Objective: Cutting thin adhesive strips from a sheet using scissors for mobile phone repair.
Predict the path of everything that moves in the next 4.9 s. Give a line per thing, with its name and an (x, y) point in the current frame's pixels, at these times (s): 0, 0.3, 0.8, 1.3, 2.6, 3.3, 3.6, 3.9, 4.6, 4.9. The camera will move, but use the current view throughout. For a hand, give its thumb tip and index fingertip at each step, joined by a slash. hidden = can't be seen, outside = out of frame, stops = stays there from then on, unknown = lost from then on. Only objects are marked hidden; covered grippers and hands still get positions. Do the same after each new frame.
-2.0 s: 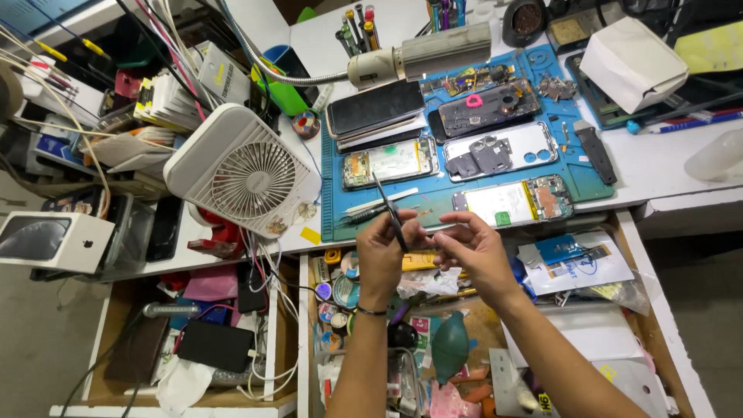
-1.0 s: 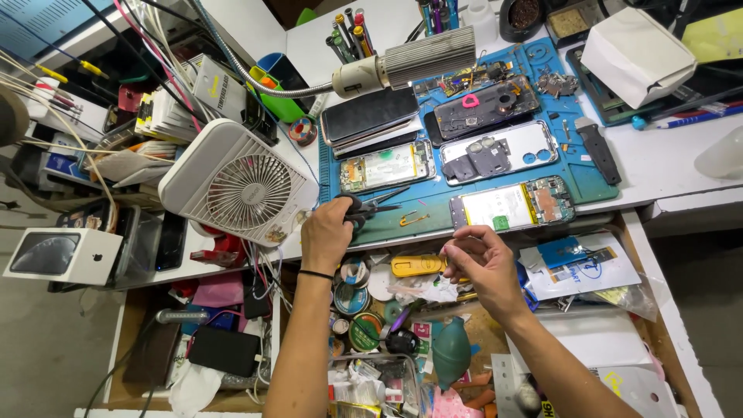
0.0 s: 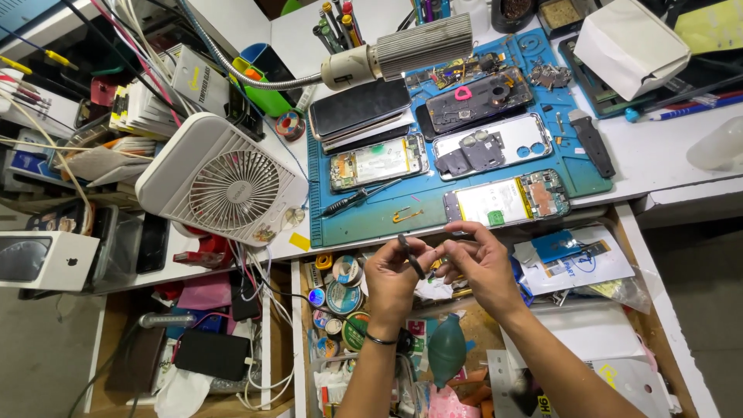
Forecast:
black-handled scissors: (410, 255) (406, 263) (415, 268) (413, 269) (438, 282) (406, 265) (422, 261) (418, 257) (404, 257) (396, 253)
small pink adhesive strip: (442, 251) (431, 254) (433, 257) (434, 260) hidden (448, 240) (448, 240) (446, 242) (424, 267) (423, 265)
left hand: (438, 251)/(425, 241) (435, 255)/(421, 248) (435, 268)/(430, 253) (436, 269)/(428, 252) (443, 285)/(445, 279) (423, 271)/(408, 236) (430, 275)/(421, 242) (427, 270)/(415, 241) (423, 267)/(401, 230) (420, 264)/(401, 236)
right hand: (446, 245)/(444, 228) (434, 255)/(429, 247) (434, 256)/(436, 269) (434, 260)/(433, 276) (439, 276)/(436, 283) (451, 240)/(439, 241) (450, 243)/(442, 244) (448, 244)/(442, 245) (428, 267)/(423, 275) (430, 263)/(422, 272)

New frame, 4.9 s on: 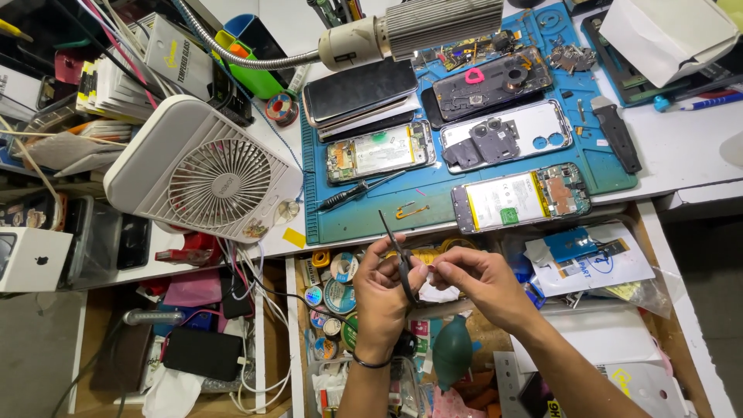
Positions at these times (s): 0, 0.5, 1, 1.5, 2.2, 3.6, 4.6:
black-handled scissors: (401, 255) (407, 259) (410, 262) (418, 277) (412, 262) (407, 265) (413, 271)
left hand: (427, 268)/(406, 236) (435, 271)/(412, 239) (437, 270)/(414, 237) (440, 285)/(412, 229) (435, 270)/(399, 223) (429, 270)/(401, 224) (428, 271)/(406, 228)
right hand: (438, 267)/(429, 276) (439, 267)/(435, 271) (440, 265)/(435, 270) (439, 278)/(438, 288) (434, 268)/(428, 282) (436, 272)/(437, 286) (434, 274)/(434, 284)

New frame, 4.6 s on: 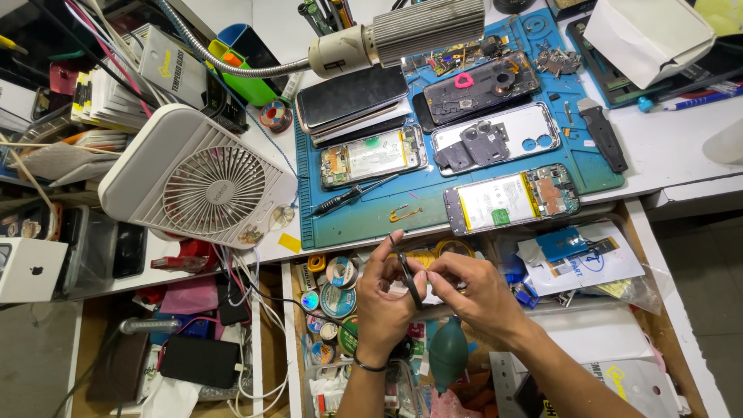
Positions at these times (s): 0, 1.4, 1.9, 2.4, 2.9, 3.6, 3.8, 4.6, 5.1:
black-handled scissors: (407, 274) (395, 267) (406, 269) (399, 265) (388, 263) (389, 263) (392, 265) (438, 285) (443, 283)
small pink adhesive strip: (426, 273) (436, 260) (433, 267) (436, 266) (425, 273) (425, 271) (425, 271) (452, 245) (451, 252)
left hand: (422, 274)/(400, 232) (415, 269)/(388, 230) (428, 271)/(396, 231) (424, 271)/(399, 233) (413, 267)/(387, 231) (416, 268)/(389, 232) (419, 270)/(392, 232) (451, 294)/(444, 255) (451, 293)/(448, 262)
right hand: (428, 277)/(429, 287) (439, 262)/(435, 275) (433, 270)/(428, 284) (440, 266)/(439, 284) (428, 277)/(426, 275) (448, 256)/(458, 292) (431, 275)/(424, 281) (457, 246)/(445, 259) (452, 257)/(434, 261)

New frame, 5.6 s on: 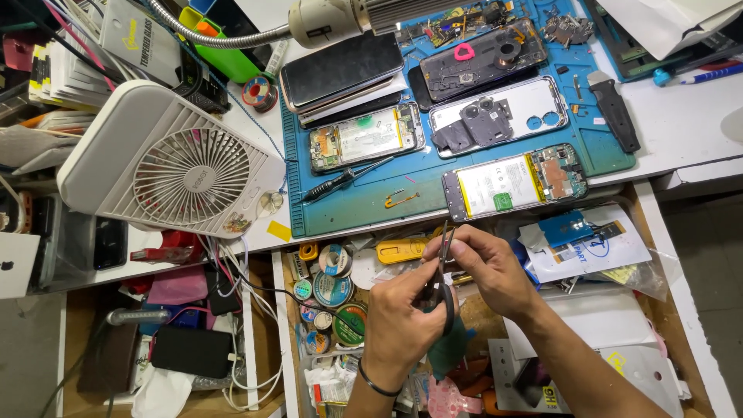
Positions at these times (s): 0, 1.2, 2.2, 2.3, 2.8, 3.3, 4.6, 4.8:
black-handled scissors: (442, 276) (436, 270) (381, 196) (389, 186) (397, 184) (379, 181) (406, 235) (406, 238)
thin orange flex cable: (399, 199) (399, 199) (399, 199) (399, 199) (400, 196) (401, 194) (438, 239) (433, 243)
left hand: (448, 288)/(450, 262) (443, 283)/(442, 259) (386, 209)/(347, 158) (390, 198)/(354, 142) (387, 202)/(376, 135) (398, 198)/(352, 144) (431, 248)/(362, 199) (427, 251)/(357, 203)
right hand: (450, 246)/(433, 255) (443, 241)/(426, 251) (442, 233)/(434, 251) (444, 231)/(435, 249) (447, 231)/(433, 244) (453, 227)/(437, 241) (447, 238)/(434, 248) (441, 246)/(431, 258)

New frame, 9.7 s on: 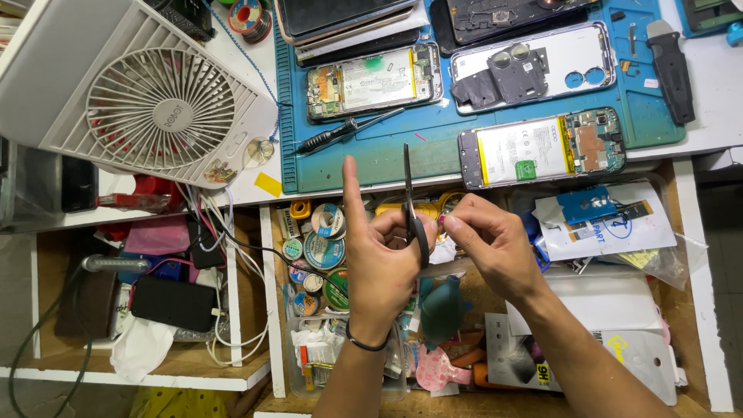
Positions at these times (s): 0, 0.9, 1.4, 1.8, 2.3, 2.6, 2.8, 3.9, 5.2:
black-handled scissors: (410, 209) (372, 185) (382, 135) (341, 147) (417, 201) (413, 210) (411, 210) (407, 211) (402, 210)
small pink adhesive strip: (441, 219) (477, 194) (471, 197) (471, 202) (458, 215) (445, 224) (445, 223) (445, 222) (448, 217)
thin orange flex cable: (440, 209) (408, 192) (396, 151) (388, 158) stops
left hand: (432, 226)/(349, 166) (396, 198)/(304, 147) (375, 156)/(330, 67) (369, 153)/(332, 112) (459, 218)/(433, 181) (445, 223)/(420, 187) (443, 222)/(418, 192) (441, 224)/(410, 185) (438, 222)/(388, 170)
right hand: (446, 219)/(432, 229) (481, 197)/(460, 206) (473, 199)/(454, 210) (476, 202)/(455, 219) (462, 213)/(450, 236) (452, 222)/(447, 248) (450, 219)/(442, 248) (453, 215)/(443, 239) (454, 216)/(444, 240)

